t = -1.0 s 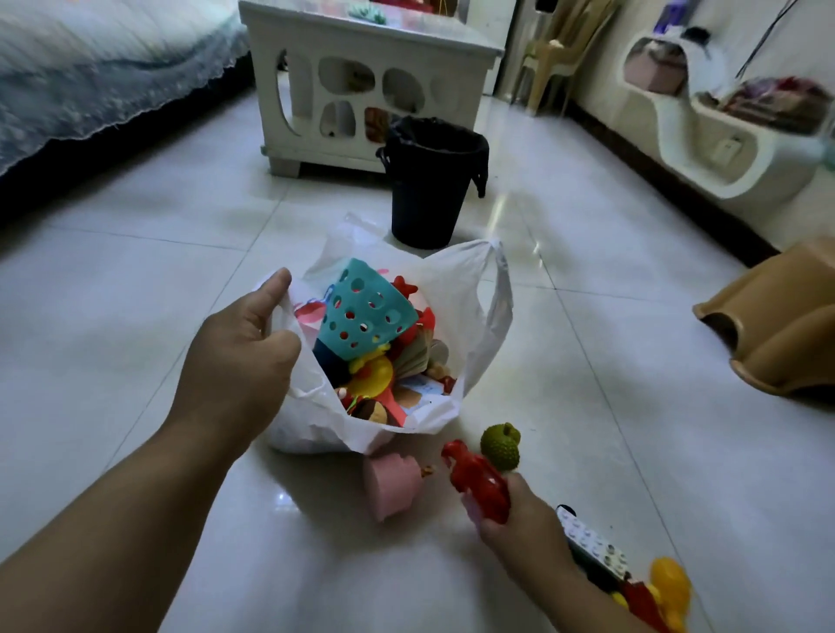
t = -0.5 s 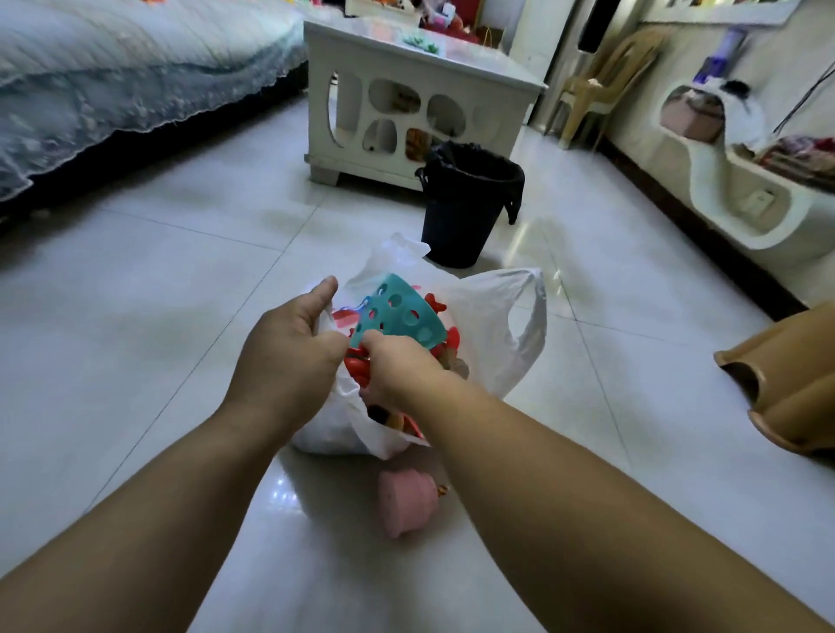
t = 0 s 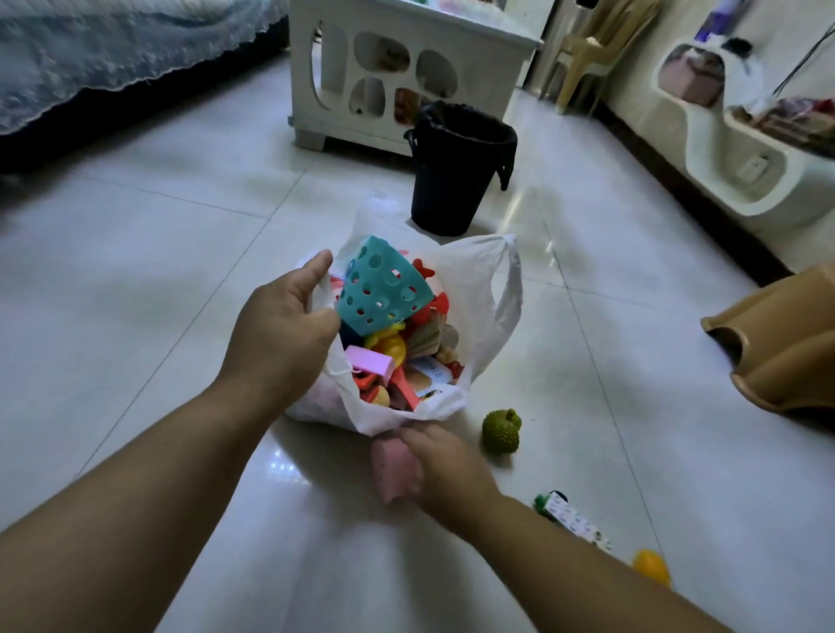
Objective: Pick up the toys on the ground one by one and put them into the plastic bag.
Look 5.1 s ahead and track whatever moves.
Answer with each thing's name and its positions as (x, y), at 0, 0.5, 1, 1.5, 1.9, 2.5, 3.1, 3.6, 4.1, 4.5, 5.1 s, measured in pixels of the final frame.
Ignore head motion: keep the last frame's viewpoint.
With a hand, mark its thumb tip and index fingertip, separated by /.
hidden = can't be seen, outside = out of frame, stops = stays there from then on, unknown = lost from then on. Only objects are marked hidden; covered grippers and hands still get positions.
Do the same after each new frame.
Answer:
white plastic bag: (407, 337) (412, 347) (407, 338) (414, 352) (415, 355) (411, 347) (414, 360) (420, 366) (416, 354) (406, 361) (391, 339)
pink toy cake: (395, 469) (420, 518) (335, 331) (342, 364) (342, 364) (342, 364) (342, 364) (342, 364) (342, 364) hidden hidden
green toy durian: (501, 432) (501, 432) (501, 432) (500, 432) (487, 450) (431, 341) (444, 386) stops
building-block toy train: (574, 522) (574, 522) (574, 522) (574, 522) (574, 522) (574, 522) (574, 522) (595, 614) (599, 362) (417, 324) (376, 345)
left hand: (323, 305)/(329, 239) (320, 339)/(329, 274) (318, 334)/(317, 263) (327, 346)/(333, 278) (319, 362)/(332, 291) (334, 333)/(330, 264) (316, 379)/(323, 301) (339, 362)/(326, 283) (339, 351)/(338, 282) stops
right hand: (400, 473)/(391, 432) (399, 552)/(431, 469) (310, 349)/(338, 318) (495, 467)/(514, 410) (483, 457)/(485, 436) (405, 339)/(435, 313) (549, 564)/(558, 495) (525, 565)/(513, 515) (571, 350)/(571, 305) (428, 322)/(418, 298) (379, 356)/(374, 312)

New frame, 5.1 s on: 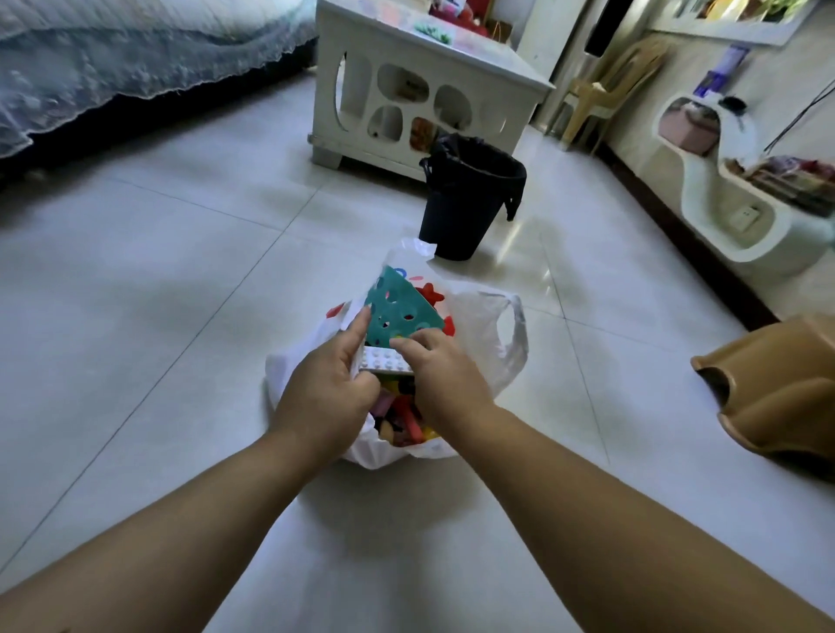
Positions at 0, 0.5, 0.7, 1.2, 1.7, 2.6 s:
white plastic bag: (411, 359) (439, 381) (454, 393) (450, 385) (440, 377) (425, 379)
building-block toy train: (391, 363) (422, 375) stops
yellow toy drumstick: (639, 598) (638, 591) (638, 588) (553, 506) (387, 421) (422, 456)
left hand: (364, 370)/(371, 301) (388, 386)/(394, 316) (403, 404)/(412, 329) (407, 382)/(410, 314) (382, 363)/(378, 296) (393, 377)/(367, 302)
right hand: (394, 374)/(392, 331) (602, 611)/(618, 544) (593, 631)/(618, 573) (551, 534)/(538, 532) (394, 432)/(382, 411) (478, 374)/(483, 355)

